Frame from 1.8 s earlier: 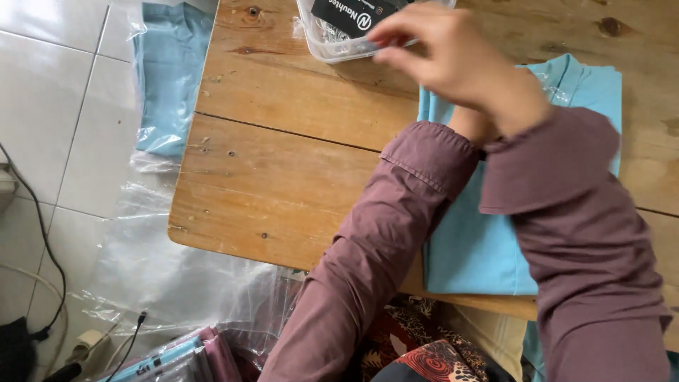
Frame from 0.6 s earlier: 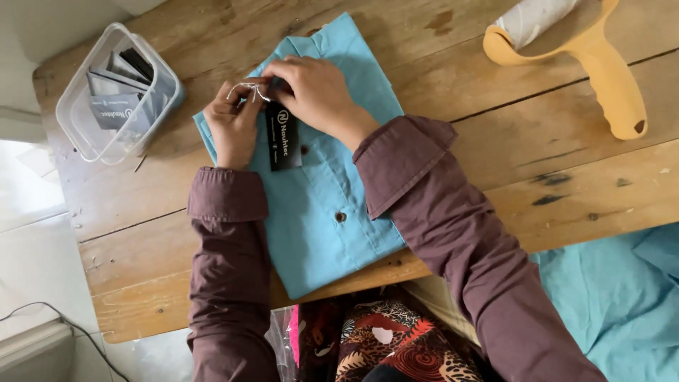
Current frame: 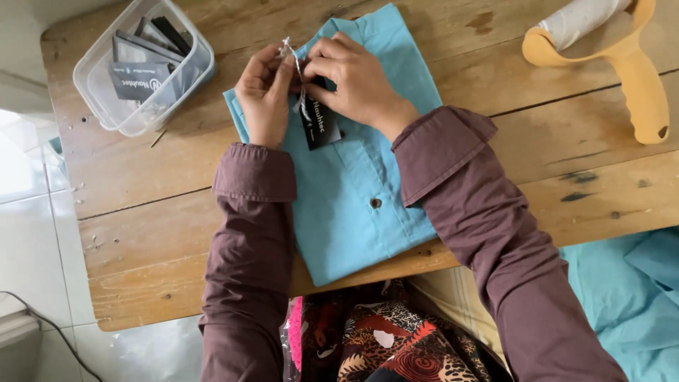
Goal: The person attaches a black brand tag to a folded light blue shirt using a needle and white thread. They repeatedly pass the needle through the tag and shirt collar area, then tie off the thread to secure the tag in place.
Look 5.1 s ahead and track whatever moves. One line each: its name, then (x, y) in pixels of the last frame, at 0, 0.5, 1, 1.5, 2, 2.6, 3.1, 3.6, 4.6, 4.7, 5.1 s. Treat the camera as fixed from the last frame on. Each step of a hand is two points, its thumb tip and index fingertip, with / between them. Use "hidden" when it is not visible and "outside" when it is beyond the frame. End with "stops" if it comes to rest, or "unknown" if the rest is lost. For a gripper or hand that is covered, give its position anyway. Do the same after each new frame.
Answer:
white tag thread: (296, 66) (307, 76) (317, 50) (316, 43) (315, 45) (312, 42) (321, 59) stops
left hand: (289, 60)/(285, 49) (305, 57)/(299, 48) (304, 69)/(294, 43) (315, 65)/(309, 63) (308, 62)/(305, 63) (304, 59)/(300, 61) (313, 65)/(313, 61) (313, 66)/(315, 63) (312, 65)/(310, 65) stops
right hand: (301, 82)/(309, 81) (307, 88)/(309, 84) (305, 69)/(310, 68) (307, 63)/(311, 66) (307, 61)/(312, 59) (314, 55)/(318, 57) (311, 64)/(313, 61) (315, 66)/(310, 51) (317, 64)/(316, 62) (317, 64)/(317, 62) (319, 63)/(319, 54)

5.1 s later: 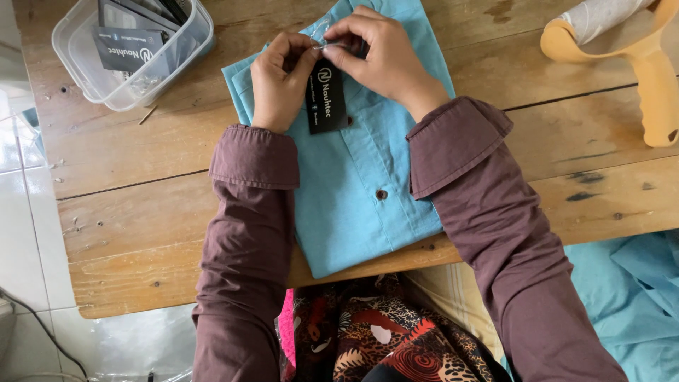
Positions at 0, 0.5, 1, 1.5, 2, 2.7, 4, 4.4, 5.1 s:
right hand: (325, 49)/(325, 39) (325, 52)/(328, 50) (332, 60)/(339, 59) (333, 70)/(344, 70) (332, 66)/(340, 64) (331, 67)/(337, 60) (333, 56)/(326, 52) (330, 54)/(322, 45) (328, 51)/(324, 47)

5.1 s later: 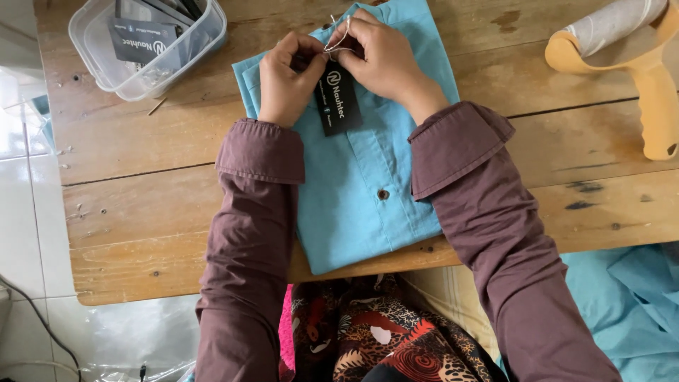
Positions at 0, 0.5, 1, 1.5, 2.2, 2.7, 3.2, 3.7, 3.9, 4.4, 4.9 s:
black brand tag: (337, 99) (332, 98) (332, 100) (330, 98) (328, 95) (327, 96) (333, 95) (339, 86) (338, 84) (338, 92) (339, 95)
white tag thread: (336, 42) (339, 44) (338, 44) (335, 56) (333, 64) (332, 62) (320, 54) (303, 41) (301, 38) (313, 40) (328, 40)
left hand: (323, 55)/(322, 55) (321, 57)/(323, 56) (332, 60)/(328, 55) (319, 57)/(323, 55) (323, 44)/(330, 55) (327, 51)/(330, 57) (328, 53)/(325, 53) (314, 41)/(323, 43) (311, 39)/(323, 43) (322, 44)/(317, 43) (333, 56)/(332, 55)
right hand: (337, 52)/(333, 47) (333, 54)/(330, 47) (341, 52)/(334, 46) (341, 51)/(336, 50) (335, 49)/(327, 46) (340, 47)/(337, 49) (344, 49)/(350, 55) (350, 43)/(354, 49) (349, 41)/(352, 47) (352, 51)/(353, 51) (345, 52)/(348, 59)

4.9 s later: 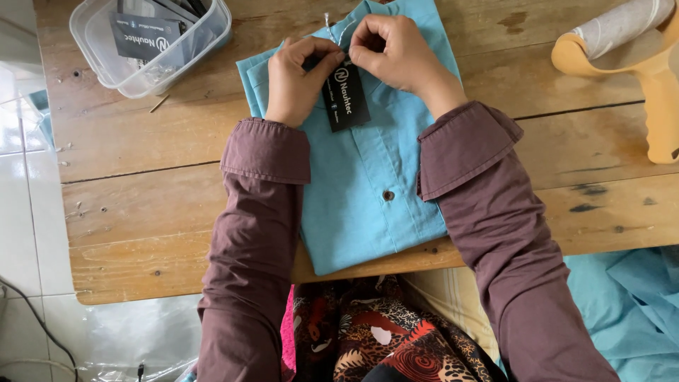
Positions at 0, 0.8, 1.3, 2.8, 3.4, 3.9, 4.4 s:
right hand: (353, 51)/(355, 58) (347, 54)/(330, 38) (344, 42)/(334, 39) (349, 57)/(339, 47) stops

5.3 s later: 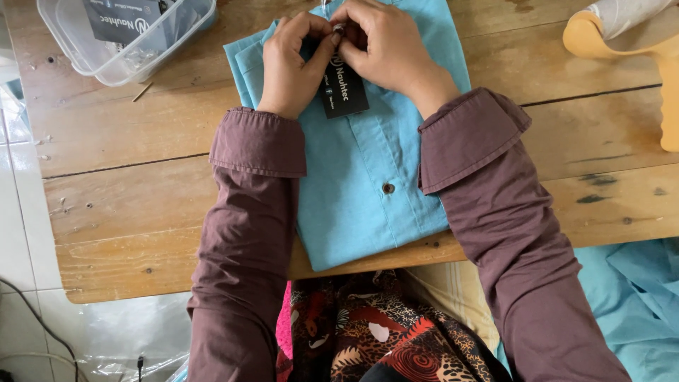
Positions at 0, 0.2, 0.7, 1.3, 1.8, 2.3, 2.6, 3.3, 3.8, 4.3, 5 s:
right hand: (342, 40)/(332, 31) (342, 41)/(333, 30) (341, 40)/(332, 30) (342, 41)/(333, 32) (342, 39)/(333, 32) (342, 41)/(333, 32) (342, 40)/(332, 30) (346, 38)/(356, 35) (346, 33)/(352, 34) (334, 34)/(331, 31) (340, 27)/(319, 2)

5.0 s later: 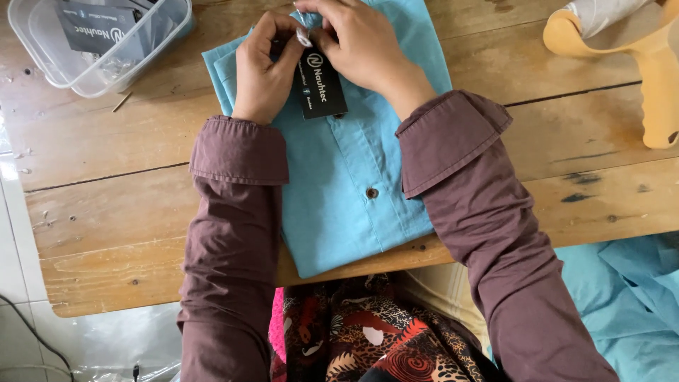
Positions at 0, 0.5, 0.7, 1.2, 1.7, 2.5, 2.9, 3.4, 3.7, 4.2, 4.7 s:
black brand tag: (319, 81) (320, 78) (318, 78) (318, 80) (312, 84) (307, 86) (303, 75) (301, 75) (302, 77) stops
white tag thread: (303, 36) (302, 35) (300, 34) (300, 31) (300, 26) (299, 30) (299, 18) (302, 29) stops
left hand: (302, 33)/(302, 38) (297, 33)/(295, 37) (295, 32)/(294, 35) (286, 43)/(291, 25) (307, 43)/(296, 34) (290, 24)/(286, 22) (280, 20)/(271, 16) (260, 49)/(254, 39) (308, 44)/(296, 33) (302, 49)/(299, 29) (288, 27)/(292, 26)
right hand: (320, 32)/(297, 8) (319, 32)/(302, 24) (315, 29)/(308, 30) (319, 35)/(307, 14) (310, 28)/(314, 31) (303, 46)/(305, 45) (309, 20)/(312, 23) stops

